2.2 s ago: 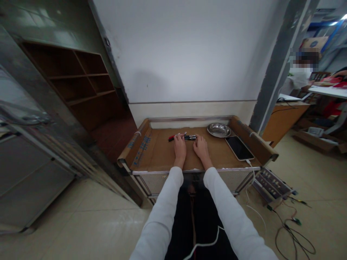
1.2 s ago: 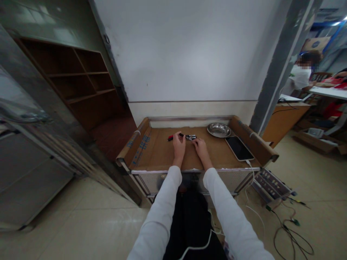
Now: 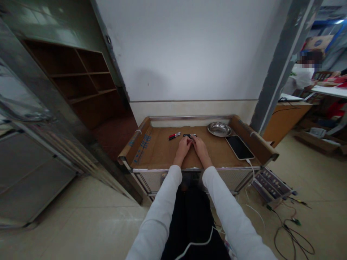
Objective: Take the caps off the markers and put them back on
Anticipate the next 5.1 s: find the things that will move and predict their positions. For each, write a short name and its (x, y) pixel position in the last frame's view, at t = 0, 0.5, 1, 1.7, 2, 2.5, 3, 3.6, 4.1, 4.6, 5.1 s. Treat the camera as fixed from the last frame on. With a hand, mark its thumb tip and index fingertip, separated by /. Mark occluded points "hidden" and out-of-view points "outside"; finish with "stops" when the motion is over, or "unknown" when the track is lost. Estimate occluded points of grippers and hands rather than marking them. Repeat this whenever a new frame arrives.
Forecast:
black marker: (174, 137) (174, 137) (174, 137) (176, 137) (177, 137) (190, 138) (189, 139) stops
left hand: (190, 142)/(192, 142) (187, 142)/(188, 142) (188, 141)/(189, 142) (181, 141)/(177, 138) (175, 141)/(175, 140) (188, 139)/(190, 138) (186, 138)/(184, 133) (180, 137)/(179, 134) (186, 142)/(188, 141) stops

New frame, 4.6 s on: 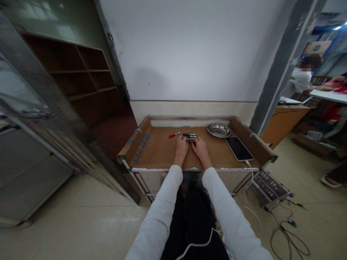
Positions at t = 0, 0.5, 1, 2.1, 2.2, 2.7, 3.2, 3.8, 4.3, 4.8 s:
red marker: (175, 135) (175, 135) (175, 135) (177, 134) (178, 135) (176, 136) (181, 137) (187, 139) (191, 143) (189, 143)
left hand: (186, 142)/(189, 141) (188, 143)/(189, 143) (186, 143)/(188, 142) (180, 140)/(175, 134) (180, 140)/(175, 133) (176, 139)/(175, 136) (191, 139)/(193, 137) (180, 135)/(180, 132) (191, 145)/(190, 145) (184, 145)/(187, 144)

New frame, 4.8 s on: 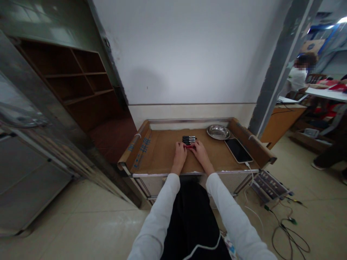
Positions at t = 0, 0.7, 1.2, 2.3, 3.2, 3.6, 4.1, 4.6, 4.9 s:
left hand: (185, 148)/(187, 147) (184, 148)/(184, 145) (179, 148)/(179, 145) (176, 142)/(178, 142) (186, 150)/(187, 149) (185, 146)/(186, 145) (186, 145)/(187, 144) (187, 145)/(188, 142) (189, 149)/(188, 147)
right hand: (191, 148)/(190, 146) (197, 146)/(195, 145) (200, 147)/(200, 145) (201, 144)/(199, 138) (194, 147)/(192, 147) (193, 145)/(192, 145) (192, 144)/(190, 144) (193, 143)/(190, 143) (198, 142)/(196, 142)

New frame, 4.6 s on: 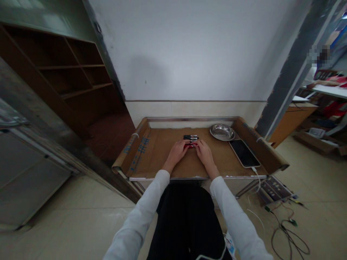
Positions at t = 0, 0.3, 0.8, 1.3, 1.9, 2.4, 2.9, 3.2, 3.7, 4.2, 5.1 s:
red marker: (191, 146) (190, 148) (187, 145) (175, 141) stops
left hand: (188, 147)/(190, 143) (191, 150)/(189, 148) (188, 147)/(188, 145) (175, 143)/(175, 142) (186, 146)/(187, 145) (187, 147)/(188, 147) (187, 148)/(189, 148) (187, 148)/(189, 149) (188, 148)/(190, 147) (190, 149)/(192, 144) (185, 144)/(186, 140)

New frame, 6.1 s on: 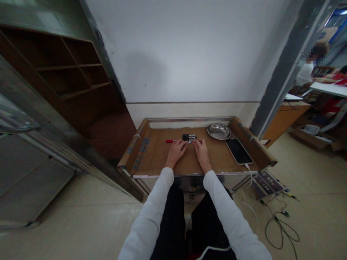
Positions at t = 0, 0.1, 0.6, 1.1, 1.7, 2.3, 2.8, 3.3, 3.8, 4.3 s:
black marker: (189, 142) (189, 141) (177, 141) (171, 143) stops
black marker: (189, 139) (189, 139) (189, 139) (189, 139) (189, 140) (190, 142) (190, 142) (191, 141) (191, 142) (180, 142)
left hand: (186, 146)/(188, 142) (186, 146)/(188, 142) (177, 143)/(178, 142) (177, 144)/(179, 141) (188, 145)/(190, 144) (187, 145)/(190, 142) (188, 145)/(190, 143) (189, 146)/(192, 140) (190, 145)/(190, 145) (181, 143)/(180, 142)
right hand: (195, 143)/(192, 142) (194, 144)/(190, 141) (189, 147)/(186, 141) (193, 146)/(190, 141) (194, 146)/(193, 144) (194, 145)/(192, 145) (193, 144)/(190, 145) (195, 145)/(193, 143) (199, 143)/(196, 143) (192, 148)/(190, 138)

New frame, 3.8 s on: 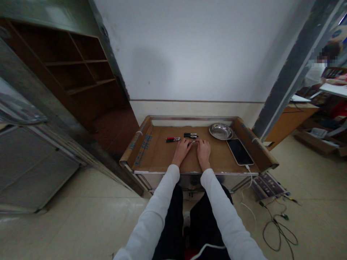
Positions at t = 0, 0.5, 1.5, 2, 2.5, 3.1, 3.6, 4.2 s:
black marker: (192, 141) (181, 140) (171, 141) stops
left hand: (191, 144)/(191, 144) (182, 141)/(181, 140) (187, 144)/(188, 144) (189, 141)/(191, 140) (187, 141)/(189, 141) (188, 142)/(190, 142) (189, 142)/(191, 141) (192, 143)/(194, 137)
right hand: (199, 142)/(197, 142) (193, 147)/(191, 137) (196, 143)/(194, 140) (195, 142)/(195, 141) (195, 142)/(196, 141) (194, 142)/(192, 143) (194, 143)/(191, 141) (198, 139)/(195, 139)

